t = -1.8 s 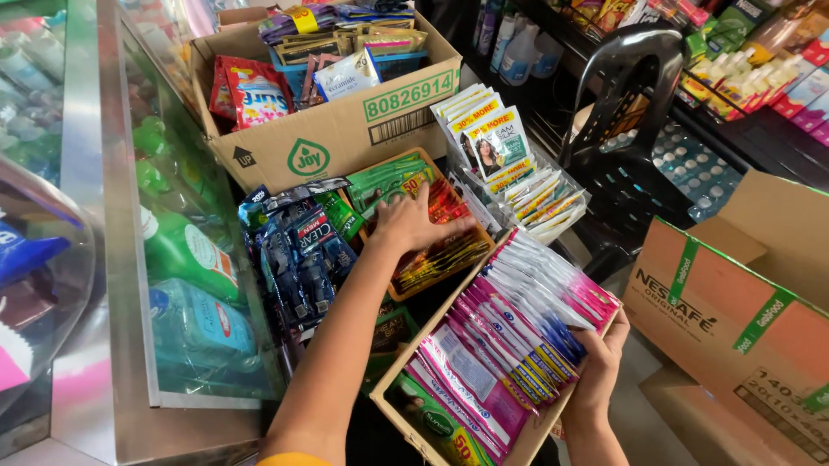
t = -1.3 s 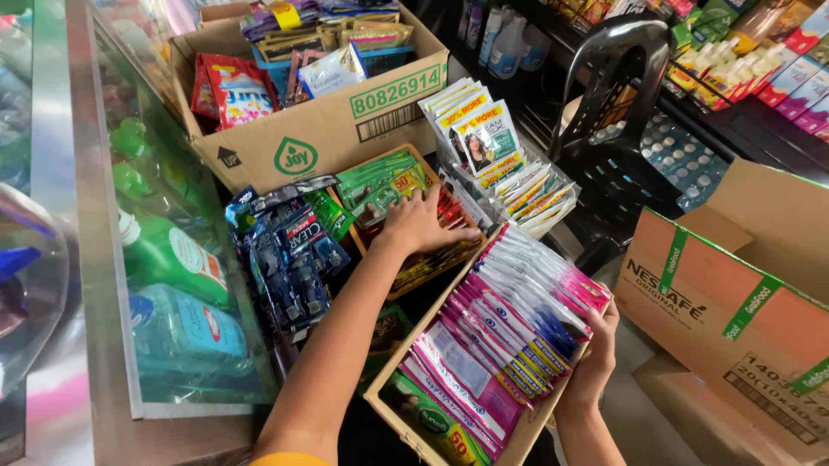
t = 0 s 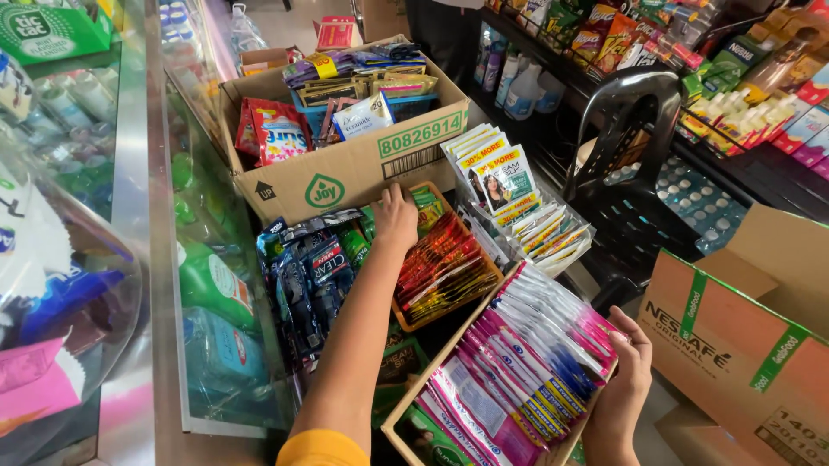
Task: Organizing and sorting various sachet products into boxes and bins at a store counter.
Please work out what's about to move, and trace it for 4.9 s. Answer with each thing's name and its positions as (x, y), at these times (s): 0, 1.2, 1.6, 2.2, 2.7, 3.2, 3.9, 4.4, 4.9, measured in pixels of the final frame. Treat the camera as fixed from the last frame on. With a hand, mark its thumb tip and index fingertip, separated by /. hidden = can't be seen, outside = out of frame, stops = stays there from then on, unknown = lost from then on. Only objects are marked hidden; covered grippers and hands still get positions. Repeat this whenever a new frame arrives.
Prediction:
stack of light green sachets: (412, 207) (418, 215) (426, 200) (544, 348) (499, 402) (549, 350) (481, 435) (447, 449) (423, 447)
cardboard box of pink and white sachets: (508, 369) (512, 376) (511, 381) (486, 451) (486, 451) (486, 451) (486, 451) (486, 451) (496, 411)
left hand: (406, 225)/(402, 194) (404, 226)/(407, 222) (410, 222)/(412, 195) (499, 343)/(517, 309) (494, 426)/(499, 410) (463, 441)/(466, 426) (487, 393)/(493, 351) (452, 375)/(448, 359) (417, 455)/(411, 409)
right hand: (621, 338)/(619, 314) (614, 339)/(615, 318) (613, 339)/(615, 320) (512, 376)/(575, 333) (515, 447)/(532, 375) (565, 367)/(561, 352) (502, 444)/(486, 413) outside/(470, 444) outside/(448, 411)

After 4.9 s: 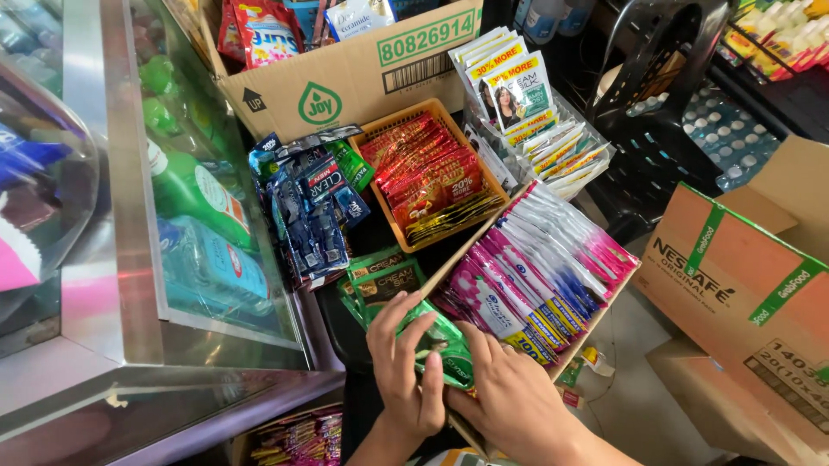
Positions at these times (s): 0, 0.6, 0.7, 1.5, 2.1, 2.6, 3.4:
stack of light green sachets: (440, 347) (427, 346) (425, 352) (444, 368) (448, 367) (445, 366) (431, 348)
left hand: (434, 354)/(428, 313) (416, 360)/(410, 326) (419, 364)/(422, 324) (426, 356)/(428, 329) (425, 353)/(429, 329) (429, 355)/(426, 327) (420, 352)/(413, 321)
right hand: (446, 395)/(464, 321) (449, 397)/(446, 349) (469, 416)/(443, 353) (462, 395)/(450, 373) (466, 360)/(470, 343) (471, 368)/(478, 369) (458, 395)/(459, 388)

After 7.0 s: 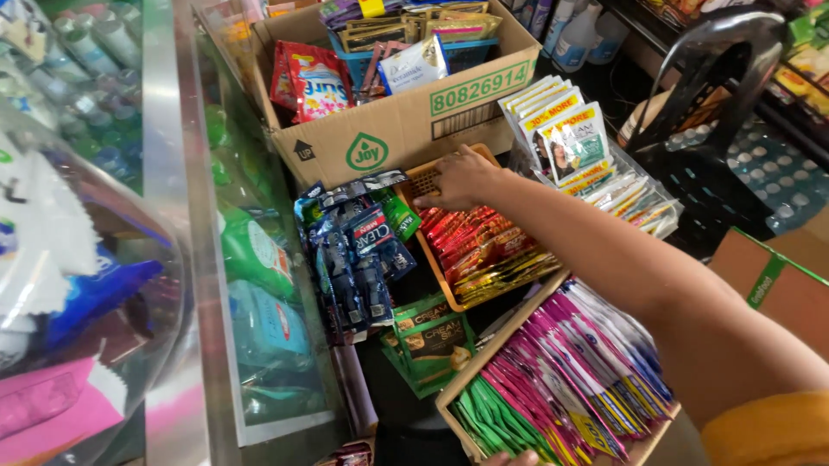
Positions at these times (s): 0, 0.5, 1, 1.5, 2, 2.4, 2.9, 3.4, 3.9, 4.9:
stack of red and gold sachets: (482, 243) (485, 254) (478, 264) (486, 261) (485, 253) (491, 255) (474, 217) (474, 210) (477, 218) (478, 195)
right hand: (423, 207)/(448, 190) (511, 284)/(457, 208) (511, 300)/(442, 220) (513, 283)/(447, 210) (520, 269)/(469, 211) (511, 258)/(465, 199) (486, 238)/(463, 162) (492, 228)/(461, 163) (505, 234)/(463, 180) (522, 279)/(509, 256)

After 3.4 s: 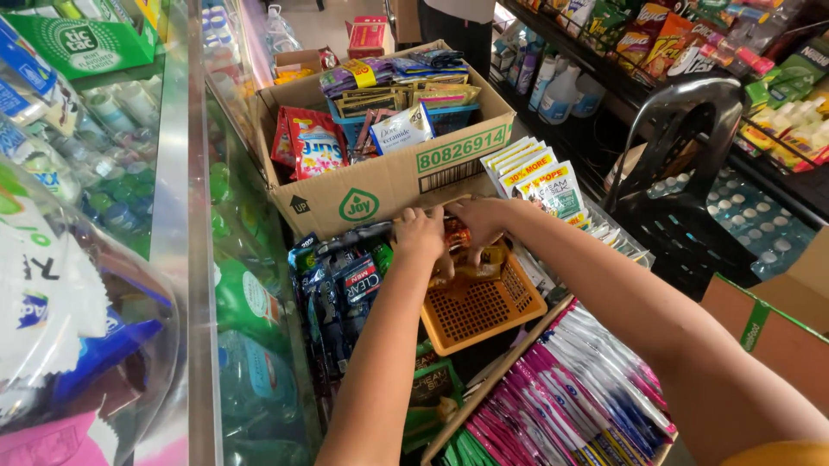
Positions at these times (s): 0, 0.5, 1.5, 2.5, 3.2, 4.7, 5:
stack of red and gold sachets: (459, 249) (461, 256) (463, 235) (441, 231) (419, 271) stops
bunch of dark blue Clear sachets: (343, 300) (343, 300) (343, 300) (343, 300) (334, 293) (369, 279) (383, 299)
left hand: (442, 250)/(434, 212) (454, 278)/(441, 214) (457, 260)/(428, 202) (460, 275)/(469, 196) (332, 327)/(288, 319) (322, 306)/(287, 280) (342, 307)/(356, 290)
right hand: (476, 266)/(447, 203) (489, 271)/(449, 219) (505, 315)/(494, 292) (473, 300)/(463, 284) (334, 288)/(367, 249) (398, 216)/(396, 212) (399, 241)/(407, 236)

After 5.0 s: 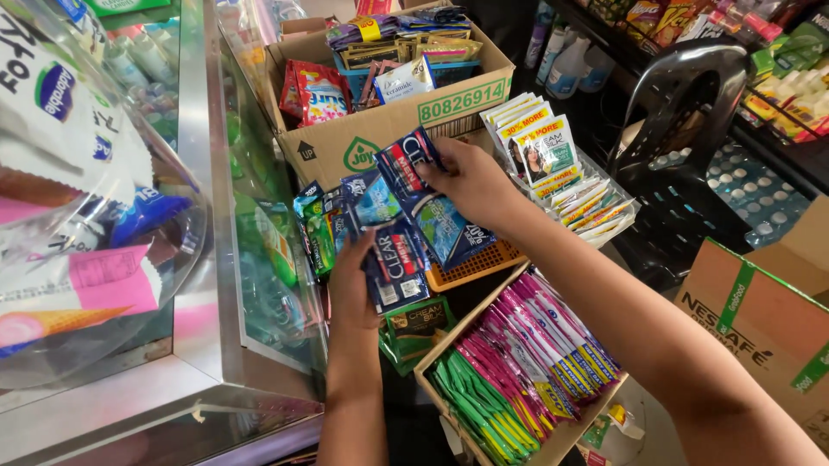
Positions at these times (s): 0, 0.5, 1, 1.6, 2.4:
bunch of dark blue Clear sachets: (404, 227) (428, 285) (428, 260) (427, 311) (497, 335)
left hand: (368, 231)/(379, 220) (395, 247)/(409, 239) (401, 239)/(412, 232) (447, 269)/(466, 248) (466, 330)/(488, 293)
right hand: (420, 171)/(426, 169) (427, 250)/(400, 251) (471, 197)/(482, 210) (402, 312)/(426, 281) (505, 332)/(532, 332)

